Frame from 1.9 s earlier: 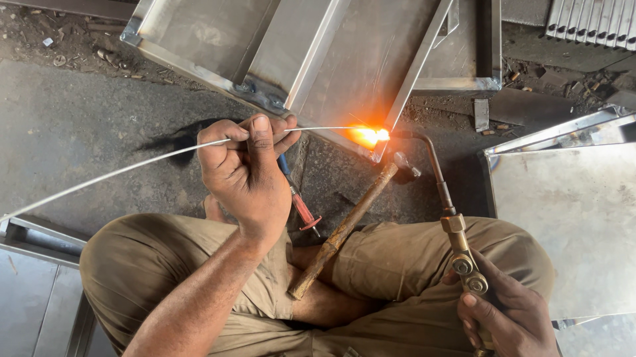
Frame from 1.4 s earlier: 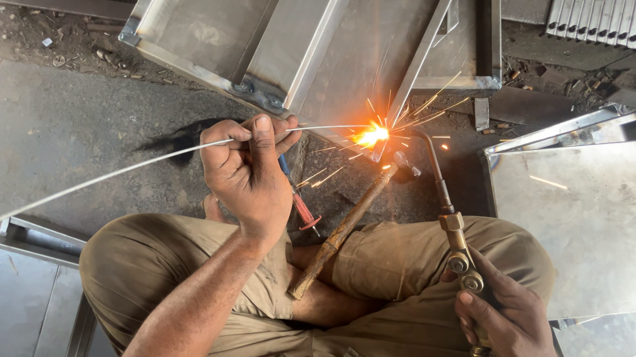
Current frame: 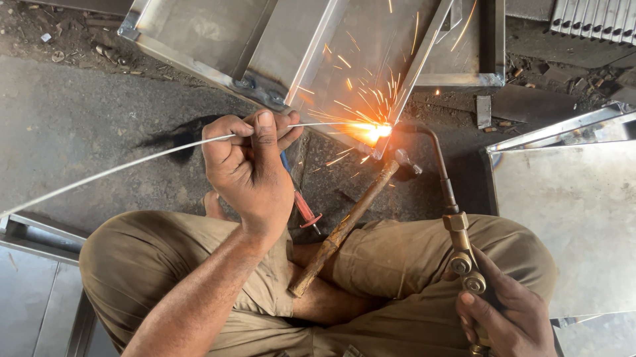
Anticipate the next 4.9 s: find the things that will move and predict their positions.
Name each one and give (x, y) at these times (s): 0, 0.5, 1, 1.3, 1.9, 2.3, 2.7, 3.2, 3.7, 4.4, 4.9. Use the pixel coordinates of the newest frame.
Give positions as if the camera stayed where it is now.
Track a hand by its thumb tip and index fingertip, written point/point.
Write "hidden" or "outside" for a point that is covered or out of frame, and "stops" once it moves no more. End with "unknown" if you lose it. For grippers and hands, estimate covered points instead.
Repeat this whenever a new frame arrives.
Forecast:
brass gas welding torch: (459, 236) (461, 243) (461, 242) (459, 243) (420, 246) (433, 260) (549, 252) (538, 235) (556, 244) (586, 259) (588, 258)
thin filler rod: (194, 144) (195, 144) (261, 299) (267, 285) (277, 314) (261, 321) (333, 262) (334, 203) stops
steel tray panel with center rib: (293, 45) (293, 45) (293, 45) (293, 45) (293, 45) (293, 45) (293, 45) (293, 45) outside outside outside
left hand: (267, 120)/(249, 122) (255, 120)/(238, 127) (300, 236)/(285, 250) (325, 228)/(312, 222) (299, 269)/(297, 259) (285, 275)/(287, 258) (337, 243)/(341, 228) (346, 232)/(354, 221) (456, 3)/outside (405, 64)/(410, 39) (233, 125)/(285, 108)
right hand: (464, 293)/(465, 253) (466, 306)/(472, 254) (469, 305)/(474, 255) (463, 303)/(467, 254) (418, 302)/(419, 262) (425, 322)/(436, 276) (509, 304)/(522, 275) (509, 283)/(521, 256) unknown

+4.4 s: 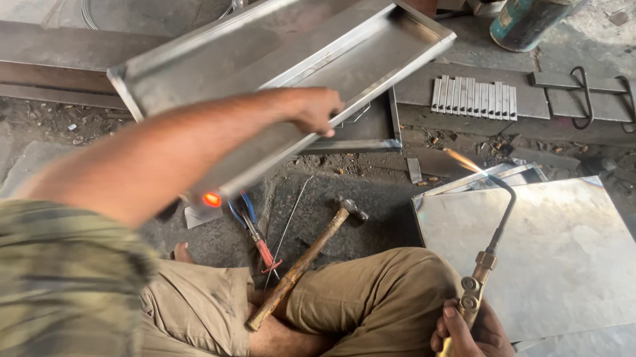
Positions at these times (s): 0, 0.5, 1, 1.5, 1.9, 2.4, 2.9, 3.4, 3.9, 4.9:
brass gas welding torch: (480, 273) (485, 273) (483, 270) (488, 271) (492, 273) (497, 276) (494, 278) (488, 276) (484, 276) (455, 280)
thin filler rod: (284, 232) (284, 232) (284, 232) (284, 232) (284, 232) (284, 232) (284, 232) (284, 232) (284, 232) (270, 226)
steel tray panel with center rib: (278, 84) (231, 97) (224, 78) (241, 72) (286, 91) (289, 76) (287, 72) (301, 79) (304, 74) (320, 109)
left hand: (327, 135)/(331, 119) (200, 177)/(240, 165) (157, 143)/(195, 134) (168, 113)/(177, 113) (186, 100)/(193, 102) (270, 174)/(275, 157) (313, 186)/(323, 157) (286, 182)/(308, 164) (291, 170)/(316, 155) (268, 242)/(283, 234)
right hand: (450, 308)/(454, 299) (452, 308)/(467, 288) (452, 304)/(470, 287) (457, 307)/(471, 290) unknown

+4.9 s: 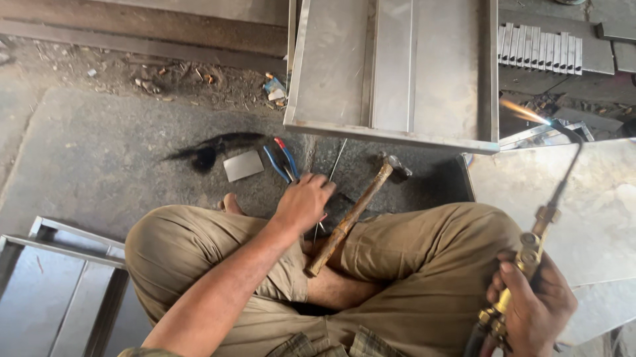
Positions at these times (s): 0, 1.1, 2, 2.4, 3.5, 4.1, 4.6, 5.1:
brass gas welding torch: (540, 226) (353, 195) (374, 195) (376, 191) (370, 199) (367, 196) (381, 191) (348, 196)
thin filler rod: (331, 177) (127, 154) (134, 150) (142, 140) (138, 147) (141, 149) (123, 160) (124, 169)
left hand: (325, 193)/(339, 186) (146, 147)/(138, 135) (139, 147)/(130, 151) (150, 136)/(141, 143) (144, 142)/(139, 149) (140, 144)/(132, 148) (138, 148)/(130, 153) (136, 156)/(129, 161)
right hand: (509, 262)/(512, 250) (359, 248)/(361, 208) (381, 240)/(384, 208) (379, 234)/(386, 204) (380, 245)/(382, 212) (370, 241)/(378, 205) (382, 228)/(388, 204) (352, 231)/(359, 213)

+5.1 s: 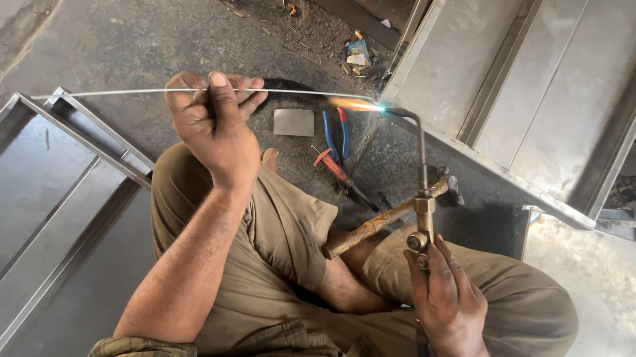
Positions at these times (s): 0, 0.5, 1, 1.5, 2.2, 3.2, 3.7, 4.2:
thin filler rod: (204, 89) (208, 91) (217, 94) (226, 97) (229, 101) (247, 101) (250, 102) (213, 91)
left hand: (217, 77)/(207, 79) (228, 79)/(217, 84) (236, 85)/(225, 87) (244, 88)/(232, 90) (248, 91)/(234, 94) (249, 96)/(238, 96) (247, 95)/(240, 98) (212, 84)/(198, 88)
right hand: (412, 256)/(434, 244) (423, 253)/(444, 241) (417, 253)/(438, 242) (415, 250)/(434, 242) (414, 247)/(435, 242) (412, 240)/(433, 235) (389, 221)/(408, 215) (416, 251)/(436, 248)

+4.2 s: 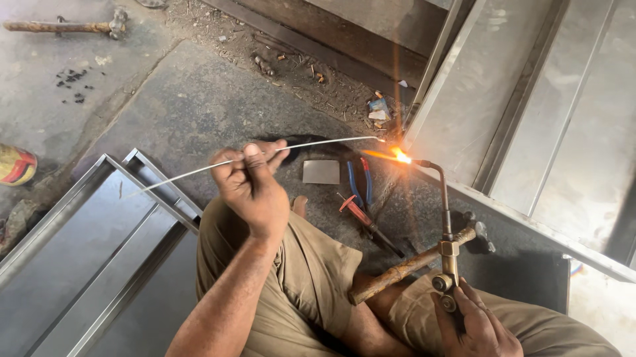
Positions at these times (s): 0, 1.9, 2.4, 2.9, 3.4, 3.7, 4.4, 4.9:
brass gas welding torch: (450, 262) (366, 212) (353, 206) (285, 213) (261, 191) (255, 180) (265, 184) (275, 191)
thin filler rod: (253, 155) (320, 186) (305, 182) (228, 176) (239, 222) (236, 212) (243, 214) (253, 220)
wooden-handled ball-peen hammer: (412, 264) hidden hidden (521, 276) (485, 120) (415, 132) (481, 168) (549, 255)
left hand: (253, 150)/(243, 153) (345, 240)/(351, 233) (333, 229)/(344, 224) (289, 222)/(269, 209) (276, 199)/(244, 200) (270, 188)/(240, 185) (287, 193)/(244, 182) (304, 200)/(251, 189)

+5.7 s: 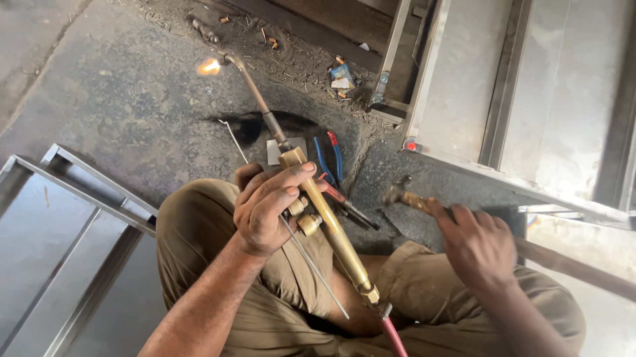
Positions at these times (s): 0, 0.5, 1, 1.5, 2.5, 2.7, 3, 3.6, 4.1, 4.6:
brass gas welding torch: (308, 183) (326, 181) (448, 233) (480, 265) (468, 253) (468, 254) (454, 271) (449, 266) stops
thin filler rod: (281, 216) (296, 213) (408, 273) (273, 152) (285, 171) (285, 171) (280, 174) stops
wooden-handled ball-peen hammer: (512, 243) (500, 251) stops
left hand: (324, 193)/(289, 190) (335, 194)/(310, 186) (415, 258)/(445, 270) (284, 149)/(272, 147) (276, 162)/(271, 168) (274, 162)/(270, 167) (272, 165)/(268, 169) (274, 166)/(271, 171) stops
right hand: (454, 221)/(433, 200) (422, 239)/(407, 224) (457, 330)/(470, 277) (474, 346)/(487, 297) (463, 325)/(477, 280) (466, 325)/(482, 299) (442, 324)/(471, 313) (437, 312)/(460, 306) (441, 316)/(455, 300) (443, 315)/(453, 296)

